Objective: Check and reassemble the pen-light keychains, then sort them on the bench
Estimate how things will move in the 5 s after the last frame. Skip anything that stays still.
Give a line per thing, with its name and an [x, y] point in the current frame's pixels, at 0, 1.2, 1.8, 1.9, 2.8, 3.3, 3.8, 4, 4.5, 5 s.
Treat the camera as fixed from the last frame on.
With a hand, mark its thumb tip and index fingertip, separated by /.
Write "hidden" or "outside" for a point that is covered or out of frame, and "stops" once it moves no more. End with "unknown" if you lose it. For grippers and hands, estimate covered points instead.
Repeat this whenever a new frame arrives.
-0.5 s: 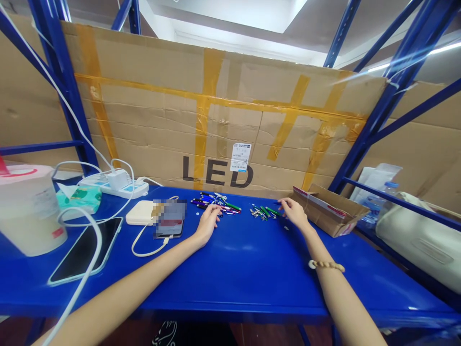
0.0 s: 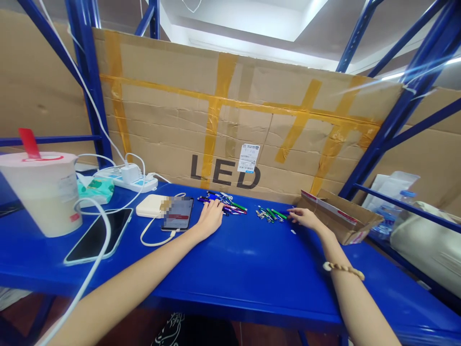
purple pen-light keychain: [218, 206] [241, 217] [240, 213] [240, 213] [240, 215] stops
left hand: [222, 212]/[226, 209] [237, 214]/[240, 214] [233, 205]/[234, 210] [232, 204]/[233, 211] [235, 211]/[237, 215] [237, 212]/[236, 216] [232, 208]/[232, 218] [233, 211]/[233, 218] [236, 213]/[236, 220] [234, 208]/[232, 216]
right hand: [290, 215]/[284, 213] [236, 222]/[233, 213] [241, 212]/[234, 208] [240, 213]/[233, 208] [238, 218]/[233, 207] [237, 217]/[230, 216] [237, 218]/[228, 209] [237, 219]/[229, 209] [235, 222]/[235, 227] [236, 220]/[231, 213]

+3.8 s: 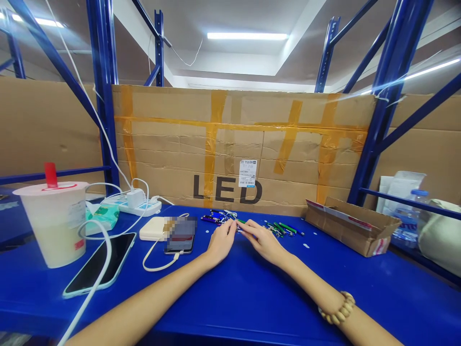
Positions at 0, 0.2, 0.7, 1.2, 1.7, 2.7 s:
right hand: [242, 232]/[232, 224] [242, 235]/[233, 224] [240, 238]/[241, 243] [241, 235]/[235, 228] [241, 237]/[235, 233] [244, 228]/[248, 236]

